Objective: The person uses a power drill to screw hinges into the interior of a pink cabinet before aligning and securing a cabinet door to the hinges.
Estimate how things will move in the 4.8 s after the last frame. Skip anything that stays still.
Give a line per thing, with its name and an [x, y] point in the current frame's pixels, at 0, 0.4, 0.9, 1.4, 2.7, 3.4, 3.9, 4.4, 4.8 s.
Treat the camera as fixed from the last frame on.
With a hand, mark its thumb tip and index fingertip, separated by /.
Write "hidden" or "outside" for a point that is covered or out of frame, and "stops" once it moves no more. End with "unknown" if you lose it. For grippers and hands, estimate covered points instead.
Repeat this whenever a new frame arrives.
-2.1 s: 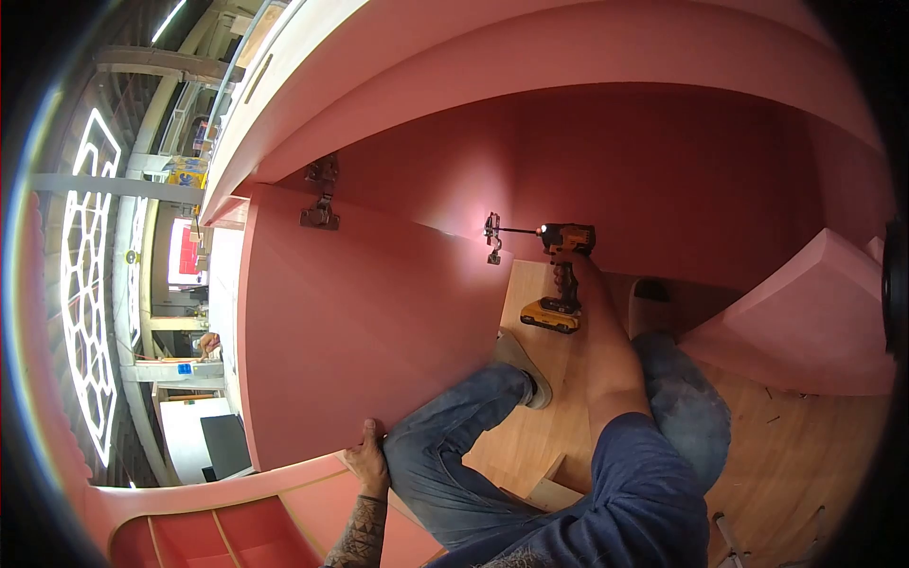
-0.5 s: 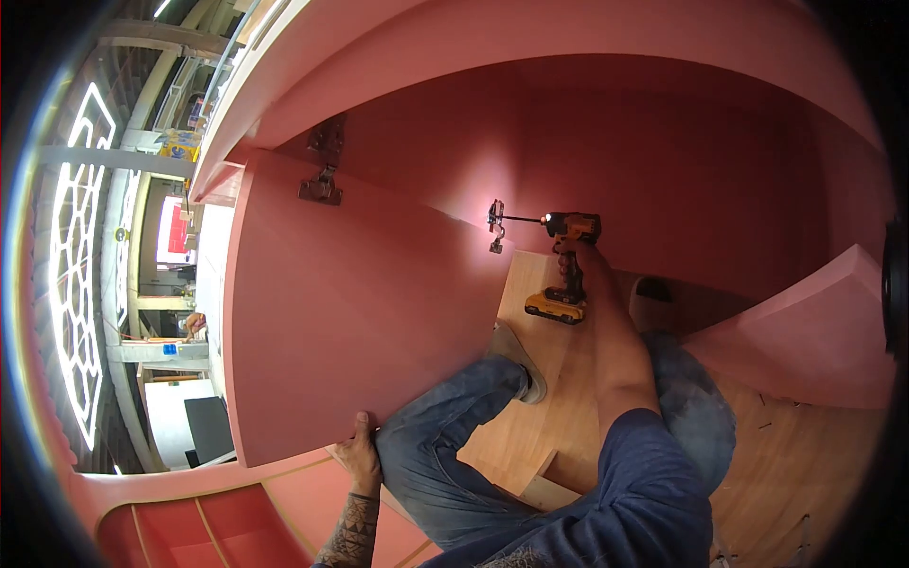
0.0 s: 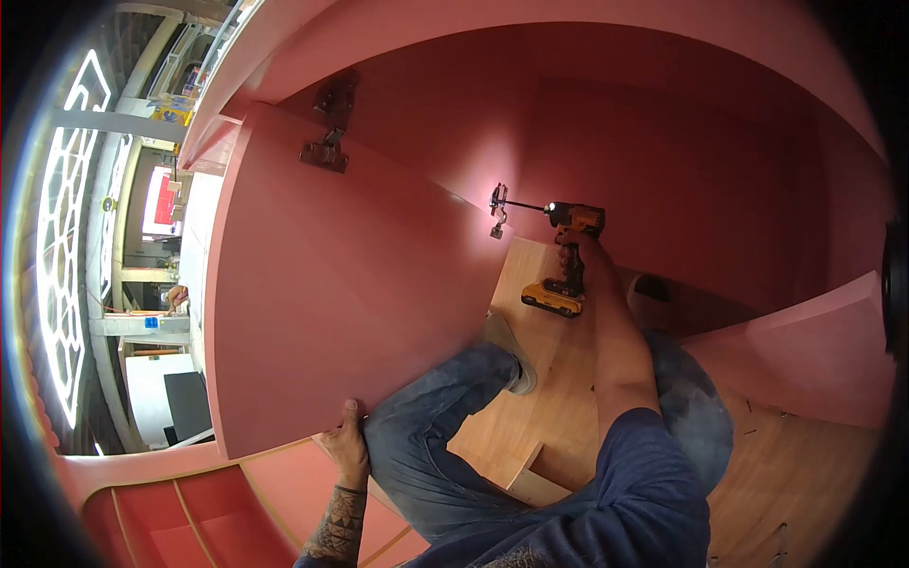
yellow and black cordless drill: [568, 253] [565, 251] [564, 250] [568, 243] [671, 379] hidden outside [643, 566] outside
pink cabinet door with hinges: [344, 284] [341, 283] [341, 284] [343, 286] [366, 356] [432, 324] [472, 188] [496, 177] [504, 203]
left hand: [350, 401]/[351, 402] [349, 401]/[349, 399] [347, 399]/[346, 399] [344, 404]/[344, 399] [359, 471]/[359, 460] [617, 469]/[605, 398] [681, 352]/[683, 253] [672, 327]/[686, 242] [648, 297]/[676, 225]
right hand: [562, 237]/[561, 239] [559, 235]/[558, 237] [556, 237]/[554, 239] [559, 232]/[555, 227] [646, 376]/[660, 350] unknown

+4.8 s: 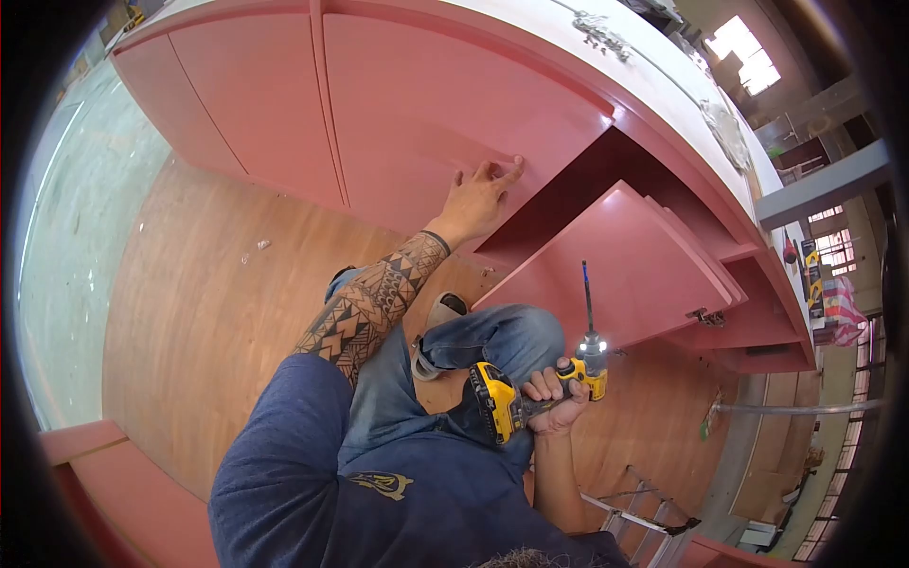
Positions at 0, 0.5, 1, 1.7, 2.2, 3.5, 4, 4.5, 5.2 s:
pink cabinet door with hinges: [443, 131] [444, 138] [411, 130] [392, 133] [397, 150] [433, 129] stops
left hand: [501, 196]/[520, 158] [528, 164]/[544, 113] [544, 134]/[549, 92] [530, 141]/[540, 78] [443, 175]/[447, 135] [359, 114]/[322, 120] [358, 115]/[321, 118] [358, 113]/[313, 122] [414, 139]/[357, 132]
right hand: [579, 382]/[566, 366] [580, 386]/[566, 367] [579, 387]/[569, 369] [571, 386]/[561, 367] [561, 378]/[549, 363] [570, 381]/[558, 363] stops

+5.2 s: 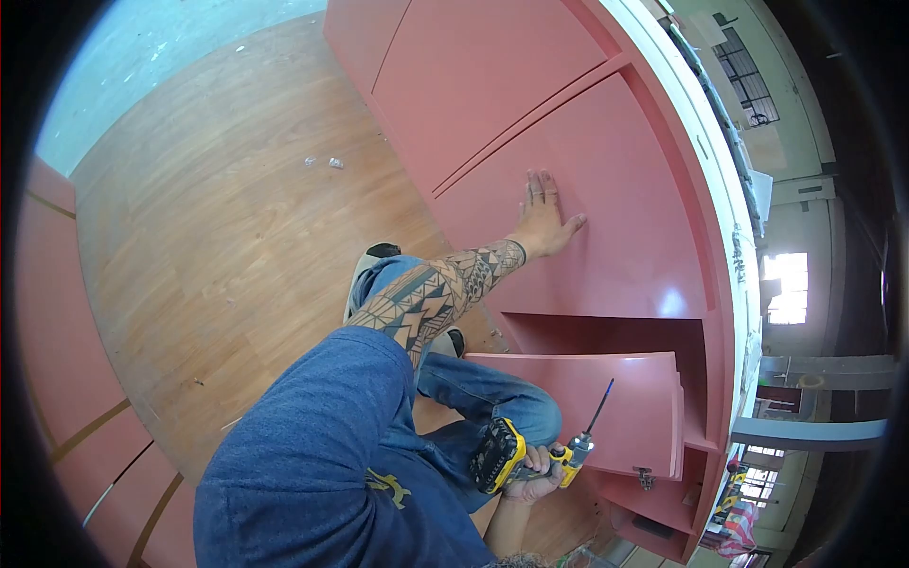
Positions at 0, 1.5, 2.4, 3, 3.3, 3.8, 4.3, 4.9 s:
yellow and black cordless drill: [534, 463] [535, 471] [552, 342] [514, 273] [501, 256] [491, 252] stops
pink cabinet door with hinges: [582, 213] [587, 333] [487, 230] [470, 144] [473, 143] stops
left hand: [582, 219]/[542, 171] [657, 367]/[668, 327] [422, 209]/[400, 208] [376, 182]/[352, 159] [375, 184]/[344, 162] [371, 186]/[342, 164] [385, 191]/[356, 166] [382, 186]/[354, 167]
right hand: [562, 467]/[561, 450] [571, 471]/[563, 452] [574, 321]/[568, 323] [528, 254]/[521, 257] [508, 244]/[503, 242] [499, 240]/[492, 238] stops

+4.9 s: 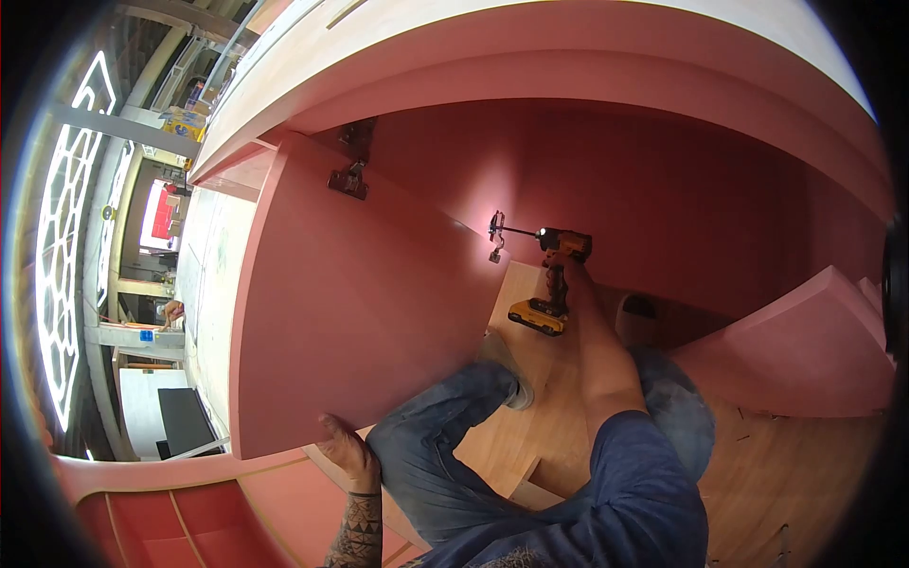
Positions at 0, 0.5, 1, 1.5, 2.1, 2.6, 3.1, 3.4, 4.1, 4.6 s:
yellow and black cordless drill: [555, 275] [556, 275] [560, 236] [513, 211] [493, 196] stops
pink cabinet door with hinges: [358, 298] [354, 300] [351, 314] [350, 316] [344, 314] stops
right hand: [549, 258]/[547, 262] [550, 259]/[545, 261] [546, 215]/[541, 211] [487, 185]/[479, 178] [466, 173]/[461, 158] [467, 174]/[460, 158] [461, 172]/[458, 162] [463, 172]/[460, 165] [464, 170]/[463, 156] [462, 167]/[459, 155]

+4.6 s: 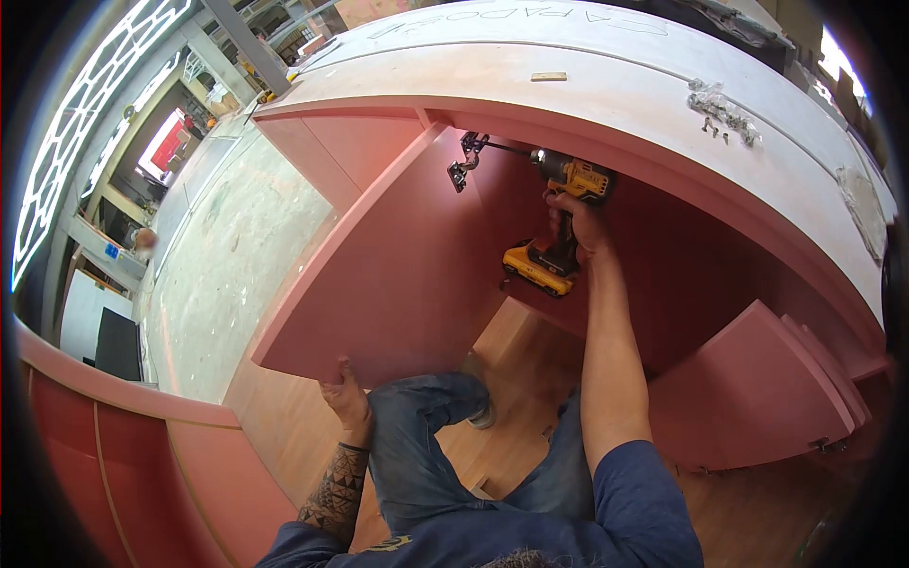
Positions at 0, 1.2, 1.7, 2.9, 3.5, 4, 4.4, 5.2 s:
yellow and black cordless drill: [562, 219] [571, 224] [580, 287] [549, 311] [549, 313] [552, 310] stops
right hand: [552, 195]/[548, 188] [560, 201]/[555, 193] [578, 264]/[579, 263] [546, 297]/[544, 298] [546, 298]/[544, 300] [549, 296]/[547, 298] [547, 295]/[547, 297] [550, 290]/[550, 289]

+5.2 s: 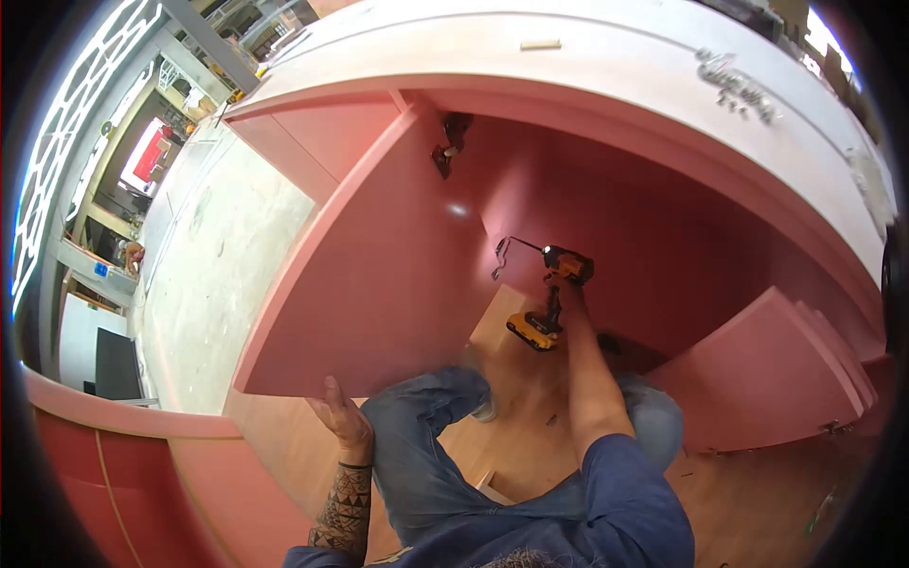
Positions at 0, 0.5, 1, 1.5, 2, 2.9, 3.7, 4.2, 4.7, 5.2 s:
yellow and black cordless drill: [554, 294] [605, 277] [605, 268] [620, 275] [611, 283] [591, 247] [564, 223] [563, 224] [557, 222] [554, 219]
pink cabinet door with hinges: [376, 273] [387, 284] [387, 284] [387, 284] [387, 284] [387, 284] [408, 284] [407, 285] [412, 281] [415, 276]
small screw: hidden [696, 95] [695, 95] [484, 172] [462, 166] [490, 141] [473, 137] [470, 137] [463, 135] [462, 135]
left hand: [327, 380]/[309, 362] [358, 387]/[298, 357] [743, 108]/[725, 88] [502, 170]/[495, 162] [468, 167]/[465, 165] [493, 227]/[492, 219] [404, 396]/[396, 369] [402, 394]/[394, 370] [406, 395]/[396, 370] [412, 397]/[401, 368]
right hand: [548, 277]/[548, 276] [598, 252]/[598, 245] [602, 246]/[602, 234] [614, 257]/[609, 241] [600, 267]/[588, 255] [583, 225]/[577, 215] [553, 206]/[549, 193] [551, 203]/[548, 197] [544, 204]/[541, 192] [540, 202]/[539, 192]

